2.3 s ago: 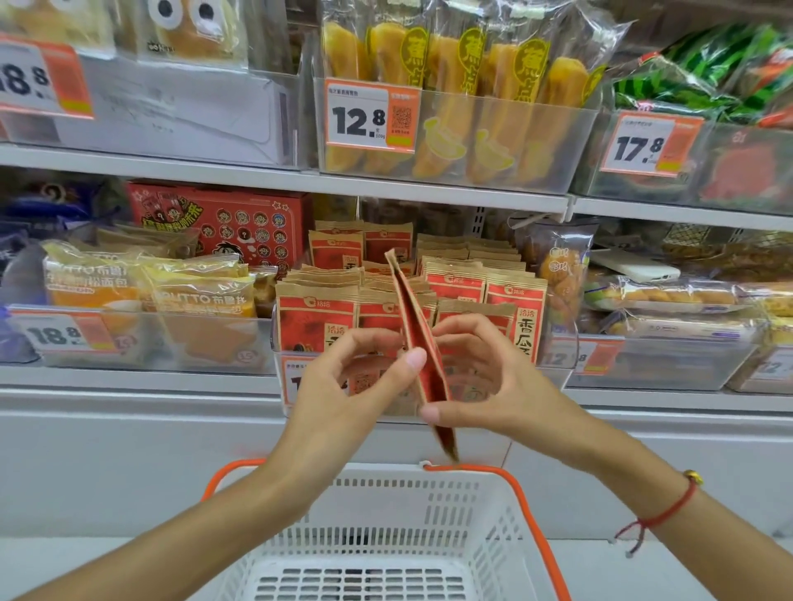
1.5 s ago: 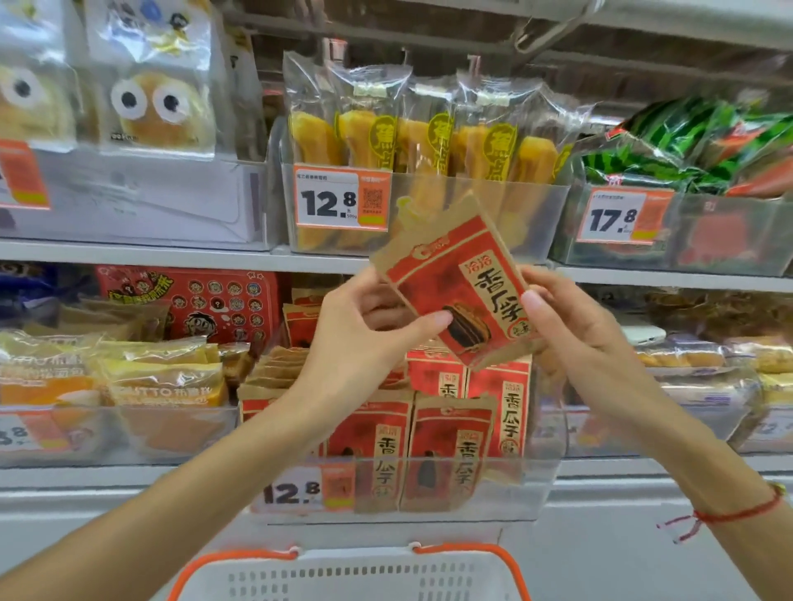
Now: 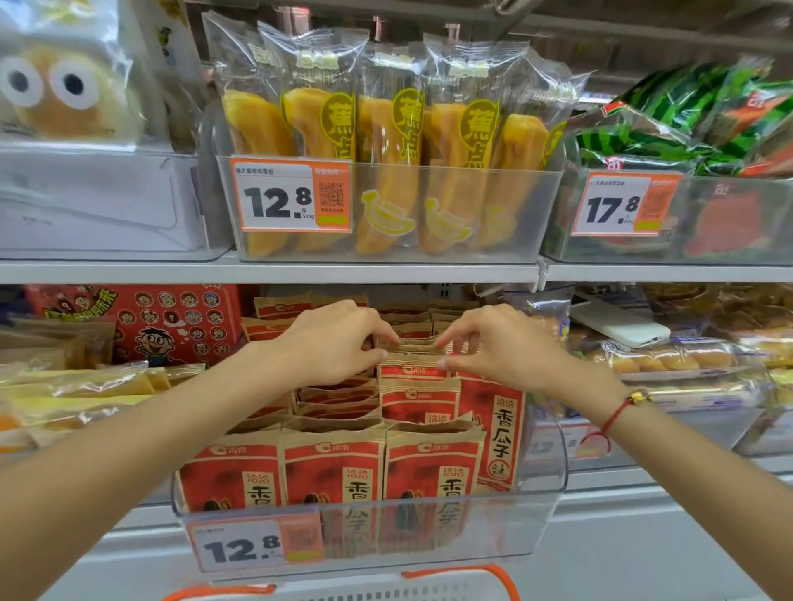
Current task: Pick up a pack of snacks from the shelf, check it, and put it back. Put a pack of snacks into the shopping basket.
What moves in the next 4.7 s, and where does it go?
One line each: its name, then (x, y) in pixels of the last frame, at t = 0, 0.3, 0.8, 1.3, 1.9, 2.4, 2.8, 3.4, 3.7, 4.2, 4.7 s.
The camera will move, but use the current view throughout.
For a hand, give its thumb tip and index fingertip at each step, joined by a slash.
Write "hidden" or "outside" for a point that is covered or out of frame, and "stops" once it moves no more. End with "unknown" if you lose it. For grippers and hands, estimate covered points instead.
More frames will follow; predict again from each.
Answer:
red and tan sunflower seed packet: hidden hidden (416, 352) (396, 324) outside outside outside outside outside outside outside
left hand: (394, 348)/(406, 336) (405, 376)/(407, 327) (404, 354)/(400, 336) (382, 285)/(373, 262) (318, 577)/(338, 521) (317, 577)/(326, 524) outside/(353, 568) outside/(341, 594) outside outside outside
right hand: (431, 358)/(430, 346) (424, 383)/(428, 374) (430, 331)/(439, 344) (432, 241)/(431, 213) (401, 469)/(401, 426) (389, 536)/(391, 478) (420, 513)/(420, 463) (408, 559)/(407, 502) outside outside outside

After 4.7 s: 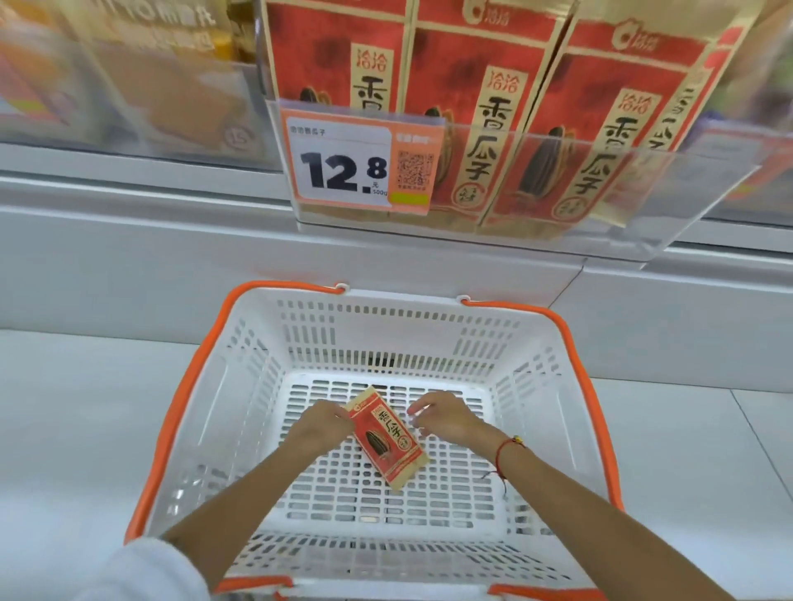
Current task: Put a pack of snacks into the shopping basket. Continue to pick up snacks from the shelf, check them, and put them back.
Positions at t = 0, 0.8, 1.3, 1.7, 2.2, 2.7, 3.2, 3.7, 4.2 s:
red and tan sunflower seed packet: (385, 436) hidden hidden hidden hidden hidden (430, 545) stops
red and tan sunflower seed packet: hidden hidden hidden hidden outside outside (537, 74) (549, 165) (541, 62)
left hand: (349, 427)/(351, 435) outside/(649, 13) outside (518, 10)/outside outside outside (507, 66)/(530, 7) (520, 148)/(536, 115) (525, 89)/(503, 54)
right hand: (416, 423)/(411, 422) (714, 64)/(684, 57) outside outside outside unknown

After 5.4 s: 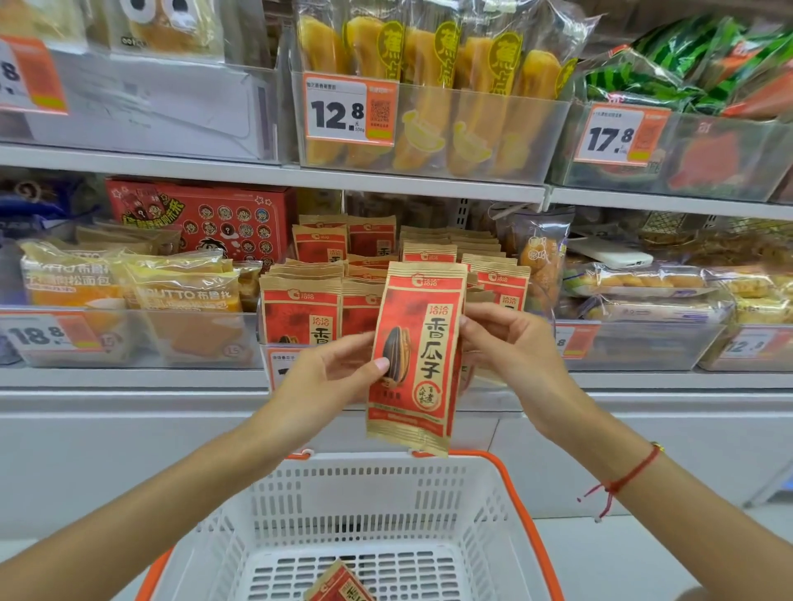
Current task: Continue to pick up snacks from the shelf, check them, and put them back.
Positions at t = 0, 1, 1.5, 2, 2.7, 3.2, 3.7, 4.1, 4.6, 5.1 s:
red and tan sunflower seed packet: (418, 356) (432, 339) (427, 343) (417, 352) (386, 310) (388, 321) (398, 315) (416, 265) (433, 153) (430, 236)
left hand: (393, 357)/(401, 331) (428, 374)/(417, 331) (392, 358)/(406, 325) (382, 354)/(394, 336) (353, 316)/(362, 306) (394, 336)/(380, 332) (360, 311)/(345, 273) (388, 275)/(368, 234) (402, 170)/(397, 154) (406, 225)/(402, 221)
right hand: (454, 318)/(446, 305) (402, 340)/(457, 295) (456, 308)/(465, 300) (451, 309)/(455, 304) (426, 334)/(429, 302) (386, 371)/(408, 302) (432, 320)/(392, 339) (464, 280)/(450, 254) (461, 171)/(459, 138) (441, 253)/(439, 236)

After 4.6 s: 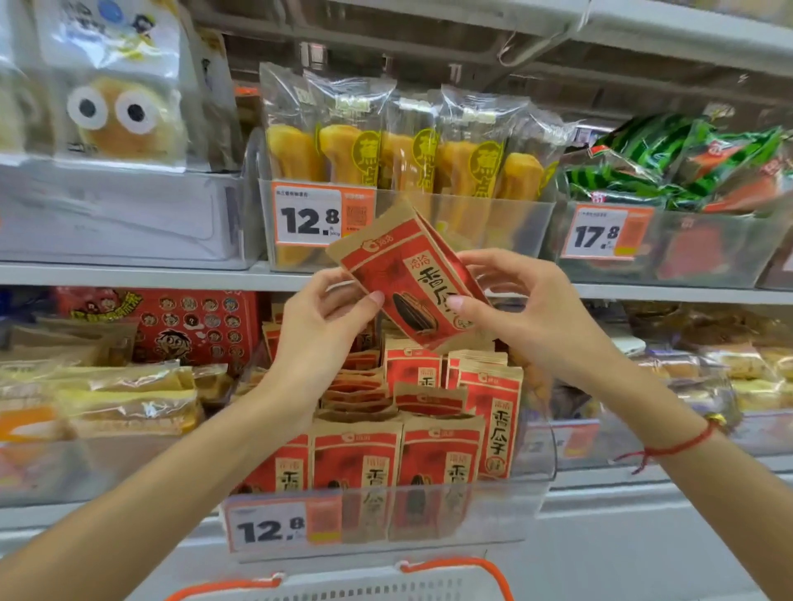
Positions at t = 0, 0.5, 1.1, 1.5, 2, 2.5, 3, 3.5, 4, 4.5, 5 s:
red and tan sunflower seed packet: (415, 283) (414, 347) (422, 355) (418, 376) (426, 383) hidden hidden hidden hidden hidden hidden
red and tan sunflower seed packet: hidden hidden hidden hidden hidden hidden hidden (421, 363) (424, 295) (372, 429) (381, 524)
left hand: (381, 294)/(375, 273) (387, 335)/(383, 331) (404, 336)/(400, 328) (407, 367)/(406, 365) (412, 358)/(408, 366) (396, 352)/(400, 332) (365, 342)/(397, 330) (383, 362)/(407, 336) (411, 310)/(417, 289) (350, 432)/(359, 403) (358, 526)/(373, 493)
right hand: (447, 299)/(443, 262) (427, 362)/(424, 336) (434, 346)/(433, 332) (430, 378)/(428, 376) (437, 352)/(434, 353) (424, 363)/(431, 354) (421, 368)/(417, 334) (433, 350)/(432, 351) (445, 300)/(454, 255) (396, 444)/(402, 397) (433, 468)/(425, 452)

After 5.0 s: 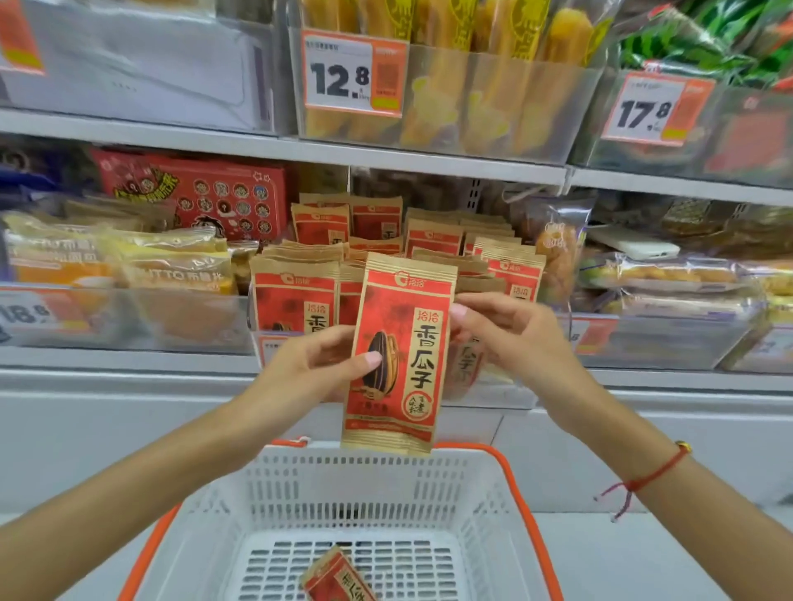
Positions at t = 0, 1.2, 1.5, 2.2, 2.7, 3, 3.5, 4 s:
red and tan sunflower seed packet: (399, 354) (415, 355) (395, 318) (378, 307) (409, 356) (417, 357) (409, 328) (430, 364)
left hand: (378, 353)/(393, 332) (386, 364)/(394, 355) (372, 335)/(376, 323) (411, 334)/(380, 307) (415, 394)/(415, 327) (428, 383)/(426, 332) (388, 339)/(388, 317) (395, 354)/(405, 332)
right hand: (450, 309)/(443, 297) (449, 313)/(449, 305) (421, 353)/(418, 323) (382, 383)/(397, 308) (416, 412)/(397, 332) (411, 413)/(400, 339) (388, 379)/(441, 312) (453, 309)/(463, 298)

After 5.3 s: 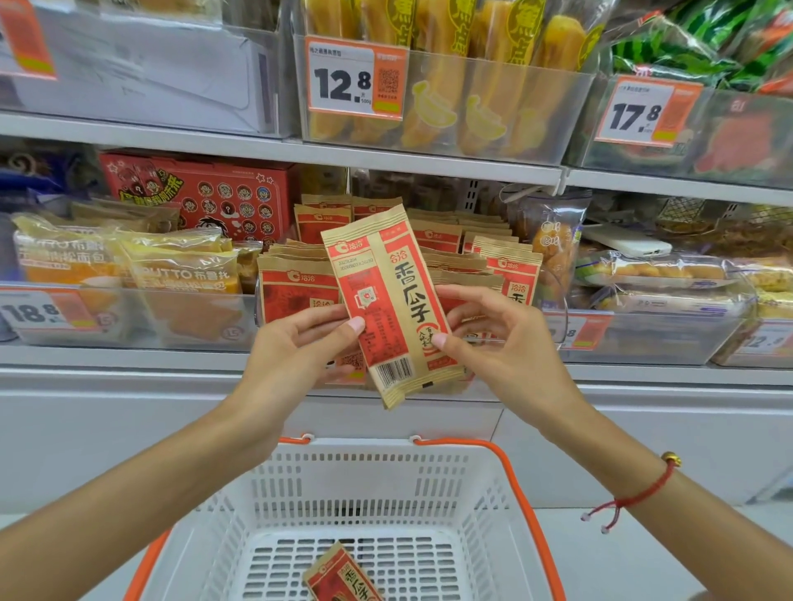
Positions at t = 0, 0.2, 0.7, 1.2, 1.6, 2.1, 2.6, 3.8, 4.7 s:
red and tan sunflower seed packet: (392, 305) (393, 311) (417, 307) (407, 332) (422, 331) (464, 169) (441, 190) (442, 259) (441, 260)
left hand: (362, 320)/(360, 304) (372, 328)/(366, 313) (358, 293)/(375, 293) (373, 320)/(365, 305) (383, 318)/(380, 302) (425, 167)/(420, 157) (407, 171)/(410, 173) (429, 237)/(428, 241) (421, 228)/(421, 219)
right hand: (430, 335)/(433, 284) (412, 350)/(430, 282) (424, 350)/(412, 312) (446, 313)/(429, 303) (467, 289)/(435, 296) (487, 140)/(485, 105) (459, 189)/(455, 165) (449, 250)/(447, 248) (446, 231)/(447, 226)

